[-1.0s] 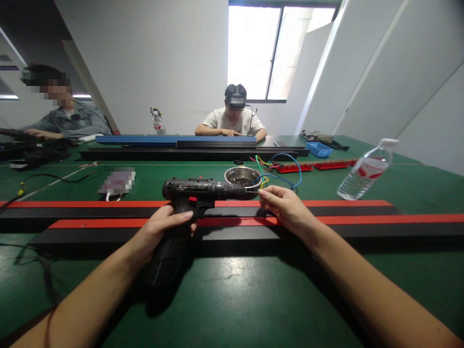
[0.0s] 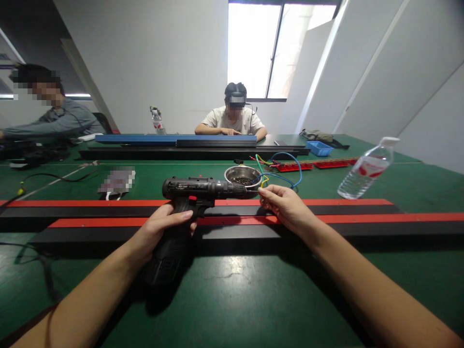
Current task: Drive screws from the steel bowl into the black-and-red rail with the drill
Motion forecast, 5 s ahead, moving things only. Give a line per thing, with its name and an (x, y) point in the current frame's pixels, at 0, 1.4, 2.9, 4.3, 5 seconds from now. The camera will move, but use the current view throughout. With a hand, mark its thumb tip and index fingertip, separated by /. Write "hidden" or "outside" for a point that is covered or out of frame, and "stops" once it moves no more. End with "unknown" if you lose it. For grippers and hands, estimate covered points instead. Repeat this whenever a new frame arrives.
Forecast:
right hand: (258, 190)/(262, 197) (258, 193)/(262, 195) (267, 178)/(265, 190) (265, 182)/(269, 193) (264, 183)/(269, 196)

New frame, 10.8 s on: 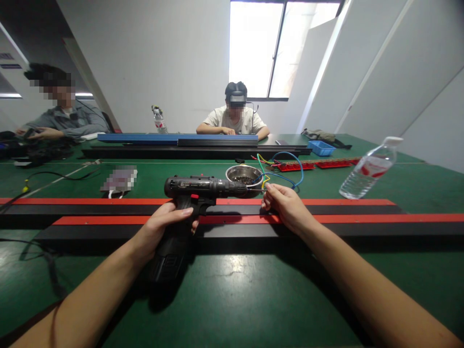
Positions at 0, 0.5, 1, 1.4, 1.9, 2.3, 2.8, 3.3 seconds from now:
black cordless drill: (188, 204) (187, 204) (187, 204) (187, 203) (187, 204) (186, 204) (187, 205) (134, 189)
small black screw: (265, 189) (265, 188) (264, 188) (264, 187) (265, 187) (263, 186) (266, 187) (242, 212)
left hand: (197, 208)/(201, 211) (197, 208)/(200, 211) (196, 210)/(199, 212) (196, 209)/(198, 214) (196, 209)/(198, 215) (196, 210)/(198, 215) (198, 211)/(198, 217) (150, 206)/(153, 174)

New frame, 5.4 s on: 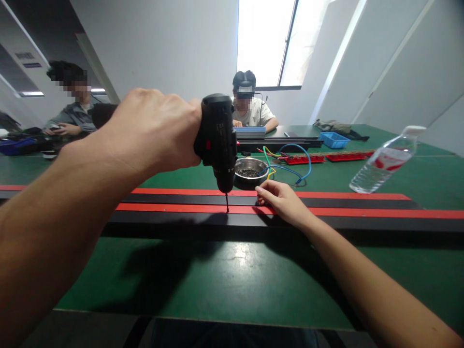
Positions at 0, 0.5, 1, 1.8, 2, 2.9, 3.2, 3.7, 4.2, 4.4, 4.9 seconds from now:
black cordless drill: (212, 135) (186, 148) (159, 162) (174, 184) (184, 182) (182, 184) (181, 185) (182, 185) (183, 187) (184, 187) (187, 188)
small black screw: hidden hidden hidden hidden hidden hidden hidden (248, 165) (251, 161) (254, 159) (265, 170)
right hand: (254, 188)/(259, 198) (254, 188)/(258, 198) (252, 190)/(257, 200) (259, 181)/(259, 198) (268, 174)/(269, 190) (246, 173)/(249, 174) (246, 180)/(245, 181) (248, 172)/(251, 174) (247, 165)/(249, 167) (250, 162)/(253, 167) (263, 168)/(264, 175)

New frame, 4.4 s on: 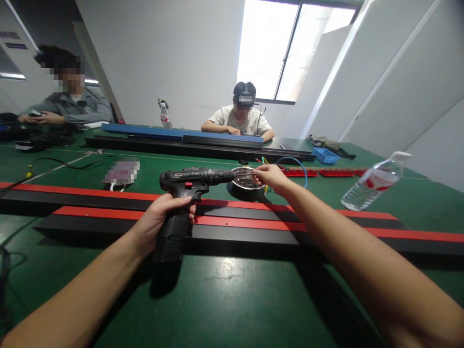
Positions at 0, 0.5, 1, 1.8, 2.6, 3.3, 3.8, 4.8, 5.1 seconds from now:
black cordless drill: (183, 196) (187, 198) (189, 201) stops
small black screw: (254, 170) (266, 183) (267, 184) (266, 186) stops
left hand: (193, 202)/(195, 201) (200, 206)/(197, 204) (202, 208)/(200, 207) (202, 207)/(199, 206) (202, 207)/(200, 209) stops
right hand: (250, 173)/(252, 177) (265, 181)/(265, 188) (266, 182)/(266, 191) (267, 183)/(266, 191) (266, 185)/(266, 192) (265, 185)/(267, 193) stops

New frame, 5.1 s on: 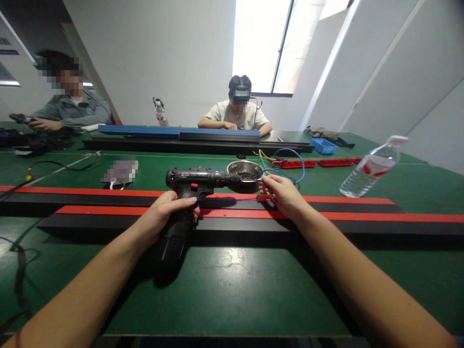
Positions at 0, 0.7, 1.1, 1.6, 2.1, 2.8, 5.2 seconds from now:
black cordless drill: (188, 195) (188, 195) (187, 195) (187, 195) (188, 196) (188, 196) (213, 125)
small black screw: (262, 179) (261, 178) (261, 178) (261, 178) (261, 178) (261, 179) (231, 208)
left hand: (200, 199)/(199, 203) (201, 199)/(200, 204) (201, 199)/(199, 202) (201, 199)/(199, 203) (202, 199)/(200, 203) (204, 201)/(200, 205) (232, 144)/(208, 116)
right hand: (257, 175)/(262, 184) (258, 175)/(263, 184) (258, 175)/(263, 185) (257, 175)/(262, 184) (257, 175)/(262, 184) (258, 175)/(263, 184) (229, 207)/(230, 201)

